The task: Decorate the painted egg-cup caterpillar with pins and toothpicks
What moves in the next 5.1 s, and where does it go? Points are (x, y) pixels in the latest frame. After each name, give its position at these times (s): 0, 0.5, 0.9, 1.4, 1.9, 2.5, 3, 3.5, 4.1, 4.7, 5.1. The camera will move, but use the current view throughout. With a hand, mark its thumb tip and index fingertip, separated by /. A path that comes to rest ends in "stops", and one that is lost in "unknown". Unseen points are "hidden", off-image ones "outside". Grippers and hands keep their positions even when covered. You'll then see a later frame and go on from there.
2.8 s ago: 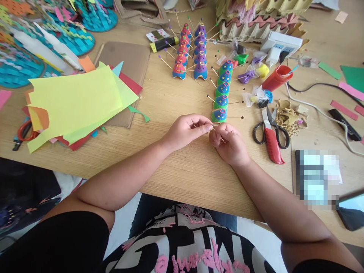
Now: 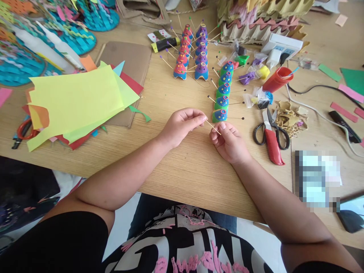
toothpick with dark clay tip: (213, 127) (211, 128) (216, 125) (219, 122) (221, 124) (222, 124) (221, 126) (222, 123) (221, 122) (214, 126) (212, 128)
left hand: (208, 116)/(205, 119) (211, 120)/(207, 122) (212, 121)/(206, 126) (215, 133)/(212, 134) (214, 133)/(211, 135) (211, 132)/(211, 133) (209, 134)/(209, 136) (212, 131)/(213, 133) (212, 129)/(209, 136) (212, 126)/(212, 125) (213, 128)/(211, 128)
right hand: (221, 122)/(215, 132) (213, 129)/(212, 137) (217, 127)/(214, 133) (216, 127)/(217, 128) (216, 127)/(219, 131) (215, 127)/(219, 132) (215, 128)/(220, 133) (217, 126)/(220, 131) (216, 126)/(218, 131) (207, 135)/(211, 136) (203, 138)/(207, 140)

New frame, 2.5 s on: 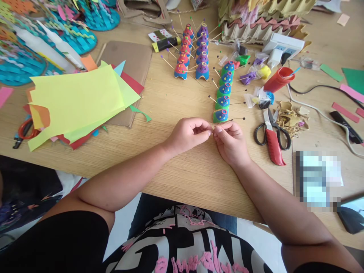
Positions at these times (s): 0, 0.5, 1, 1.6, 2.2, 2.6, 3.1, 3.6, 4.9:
toothpick with dark clay tip: (223, 124) (222, 126) (223, 123) (222, 123) (215, 126) (212, 128) (209, 128) stops
left hand: (212, 132)/(212, 134) (210, 134)/(210, 136) (213, 131)/(213, 133) (213, 129)/(210, 136) (213, 127)/(213, 125) (214, 128)/(212, 128) (214, 123)/(207, 123) (211, 121)/(210, 119) (208, 117)/(206, 121)
right hand: (216, 127)/(220, 132) (216, 128)/(221, 133) (218, 126)/(221, 131) (217, 126)/(219, 131) (208, 135)/(212, 136) (204, 138)/(208, 140) (207, 134)/(208, 137) (209, 133)/(212, 138) (208, 133)/(211, 137)

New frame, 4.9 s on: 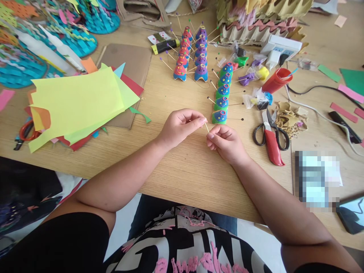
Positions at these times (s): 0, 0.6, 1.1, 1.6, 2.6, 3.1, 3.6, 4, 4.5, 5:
toothpick with dark clay tip: (207, 127) (206, 127) (206, 126) (207, 124) (201, 114) (198, 107) (206, 111) stops
left hand: (207, 118)/(204, 122) (205, 114)/(204, 121) (208, 118)/(202, 123) (212, 126)/(206, 129) (204, 110)/(199, 115) (201, 103)/(194, 108) (210, 108)/(203, 111) (210, 110)/(206, 111) stops
right hand: (207, 134)/(210, 138) (207, 133)/(210, 137) (207, 133)/(210, 138) (209, 131)/(209, 136) (215, 132)/(213, 143) (231, 134)/(235, 136) (222, 126)/(225, 113) (218, 124)/(220, 112) stops

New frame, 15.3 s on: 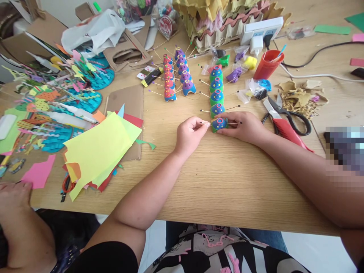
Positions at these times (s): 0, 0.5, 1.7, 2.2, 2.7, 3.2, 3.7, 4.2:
left hand: (208, 123)/(207, 126) (209, 125)/(208, 127) (209, 125)/(209, 128) (210, 124)/(208, 124) (209, 123)/(208, 125) (211, 126)/(209, 123) (203, 132)/(202, 116) (203, 133)/(200, 114)

